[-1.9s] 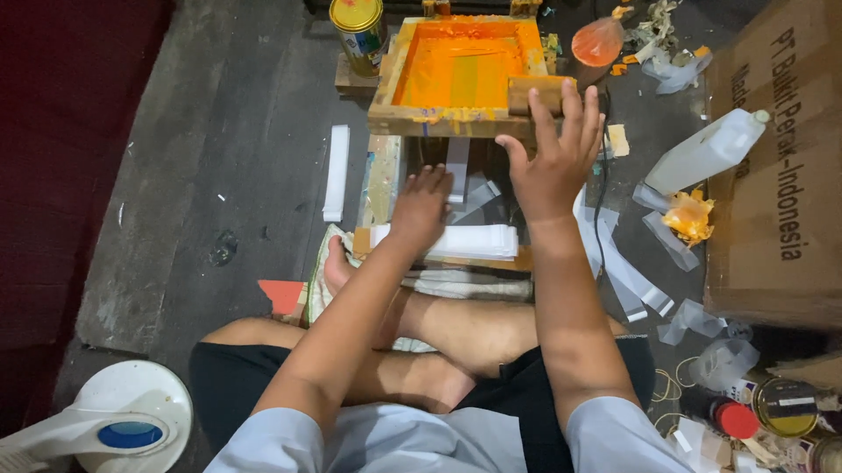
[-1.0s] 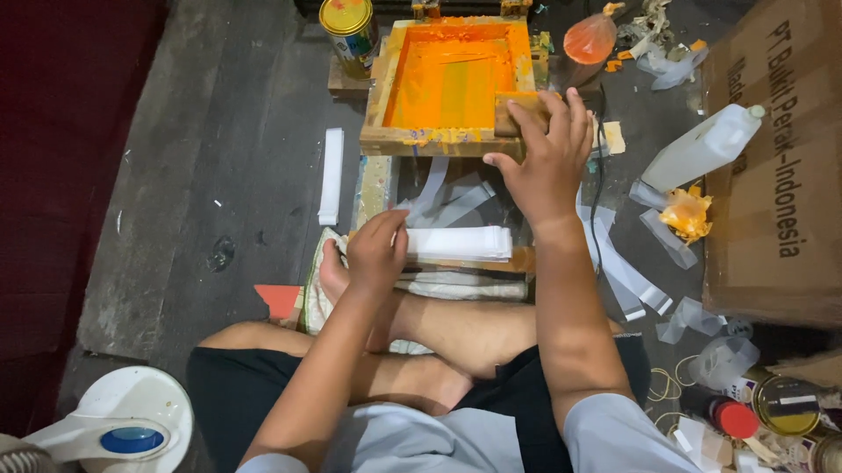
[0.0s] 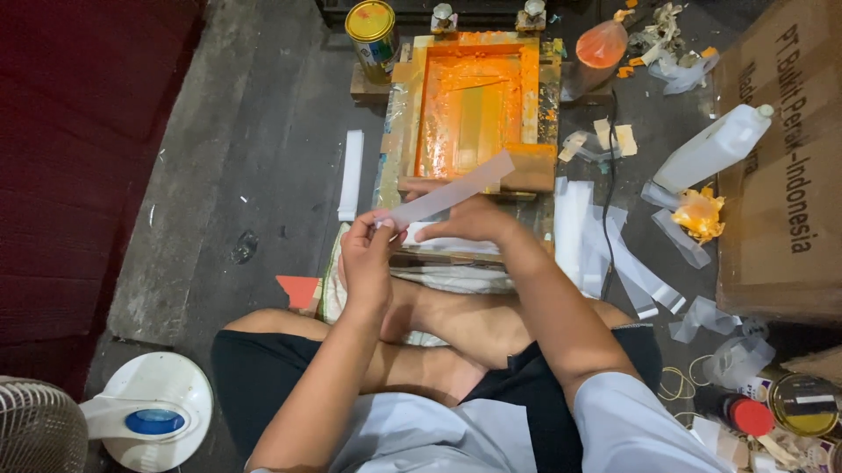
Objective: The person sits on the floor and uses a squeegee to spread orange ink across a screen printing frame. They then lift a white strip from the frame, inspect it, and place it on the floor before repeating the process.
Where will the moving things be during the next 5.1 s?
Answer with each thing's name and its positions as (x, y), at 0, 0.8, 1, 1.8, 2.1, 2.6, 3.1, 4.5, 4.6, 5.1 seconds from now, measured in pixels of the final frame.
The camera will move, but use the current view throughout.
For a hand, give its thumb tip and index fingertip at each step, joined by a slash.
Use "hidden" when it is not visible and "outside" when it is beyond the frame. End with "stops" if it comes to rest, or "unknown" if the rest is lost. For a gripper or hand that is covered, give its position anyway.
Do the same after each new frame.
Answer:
translucent white strip: (447, 193) (434, 194) (435, 193) (448, 187) (455, 185) (458, 183) (463, 179) (474, 172) (474, 176) (468, 177)
left hand: (390, 222)/(389, 214) (393, 234)/(386, 225) (391, 231)/(385, 223) (396, 236)/(389, 223) (402, 234)/(393, 225) (394, 226)/(394, 225) (397, 225)/(393, 224) (413, 230)/(406, 218) stops
right hand: (407, 241)/(396, 188) (447, 174)/(445, 169) (464, 164)/(460, 157) (505, 141)/(499, 136) (512, 139)/(512, 131) (520, 140)/(513, 128) (524, 135)/(520, 126) (411, 236)/(391, 186) (410, 242)/(385, 200) (427, 203)/(397, 181)

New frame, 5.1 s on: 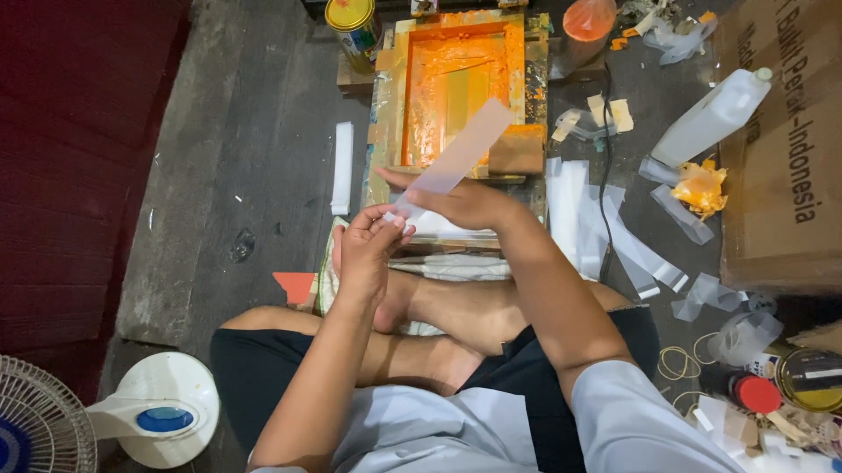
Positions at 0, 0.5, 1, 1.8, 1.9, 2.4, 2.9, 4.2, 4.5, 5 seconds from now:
translucent white strip: (451, 162) (448, 171) (448, 175) (417, 173) (426, 171) (425, 170) (402, 174) (328, 215) (315, 174) (337, 164)
left hand: (401, 220)/(394, 209) (396, 222)/(388, 210) (393, 223)/(386, 213) (407, 173)/(409, 135) (433, 164)/(426, 126) (424, 155)/(431, 120) (324, 190)/(336, 165) (279, 237)/(273, 229) (282, 209)/(276, 208) (328, 207)/(332, 198)
right hand: (407, 191)/(377, 170) (463, 143)/(434, 116) (486, 141)/(461, 136) (463, 157)/(464, 147) (460, 160)/(463, 152) (466, 160)/(473, 152) (471, 158)/(490, 154) (365, 188)/(362, 182) (340, 138)/(333, 132) (337, 114)/(324, 120)

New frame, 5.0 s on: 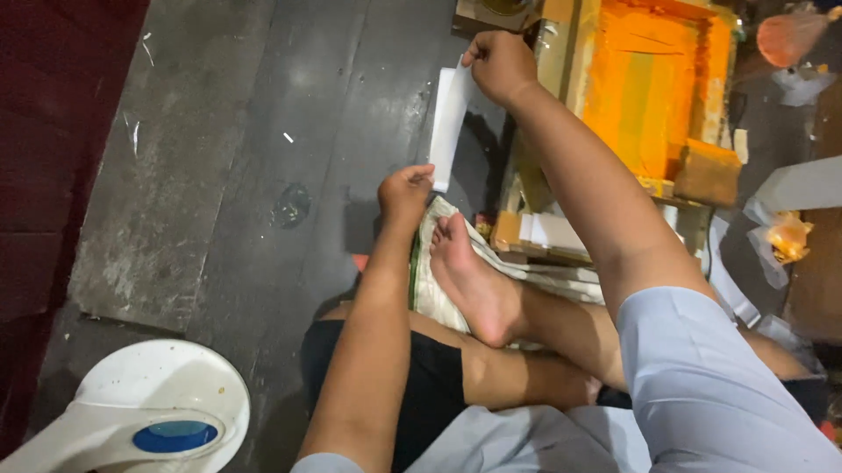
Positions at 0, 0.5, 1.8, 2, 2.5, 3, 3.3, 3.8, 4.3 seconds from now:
stack of white strips: (559, 233) (559, 233) (559, 233) (559, 233) (559, 233) (559, 233) (559, 233) (589, 235) (611, 245)
left hand: (427, 181)/(432, 168) (428, 178)/(431, 160) (432, 203)/(437, 202) (431, 199)/(436, 200) (463, 164)/(435, 116) (588, 224)/(591, 173) (590, 255)/(591, 206) (558, 250)/(563, 222) (572, 253)/(576, 219)
right hand: (487, 65)/(464, 68) (463, 72)/(443, 75) (457, 88)/(441, 60) (454, 89)/(443, 58) (512, 86)/(513, 37) (745, 231)/(776, 185) (731, 260)/(754, 223) (671, 268)/(670, 241) (699, 262)/(704, 226)

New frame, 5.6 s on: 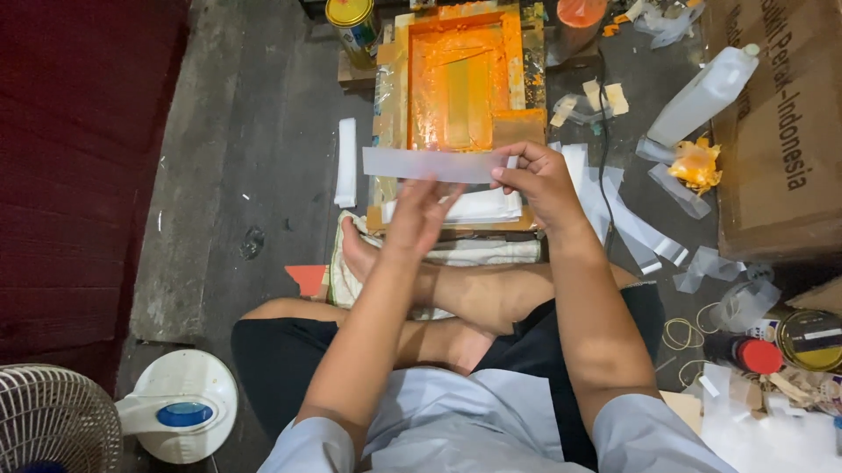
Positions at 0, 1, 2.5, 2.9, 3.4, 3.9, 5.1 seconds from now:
translucent white strip: (438, 166) (462, 150) (462, 150) (460, 148) (492, 157) (478, 156) (426, 159)
left hand: (434, 170)/(436, 153) (366, 155)/(376, 142) (394, 166)/(388, 154) (394, 164)/(383, 155) (423, 169)/(411, 160) (408, 170)/(397, 160) (442, 155)/(444, 135)
right hand: (492, 173)/(494, 154) (522, 159)/(524, 141) (537, 150)/(524, 140) (538, 146)/(531, 120) (474, 165)/(471, 129) (500, 142)/(488, 122) (484, 157)/(487, 144)

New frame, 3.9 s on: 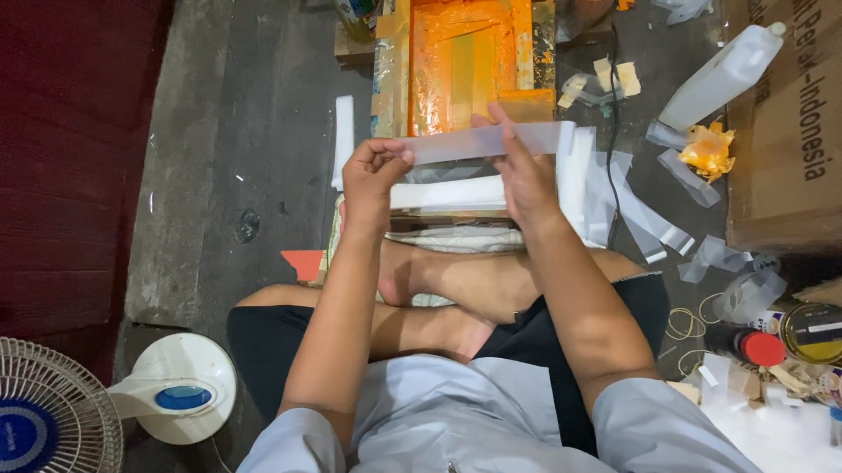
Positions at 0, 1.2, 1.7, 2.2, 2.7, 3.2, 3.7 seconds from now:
translucent white strip: (487, 142) (431, 145) (434, 140) (437, 145) (438, 144) (419, 170) (397, 194)
left hand: (412, 156)/(400, 146) (448, 141)/(451, 119) (401, 131)/(413, 114) (355, 129)/(371, 111) (428, 162)/(417, 134) (412, 190)/(405, 149) (389, 216)/(383, 174)
right hand: (511, 128)/(497, 106) (492, 143)/(496, 129) (501, 139)/(505, 127) (494, 154)/(496, 134) (454, 178)/(457, 167) (499, 161)/(503, 117) (506, 141)/(509, 110)

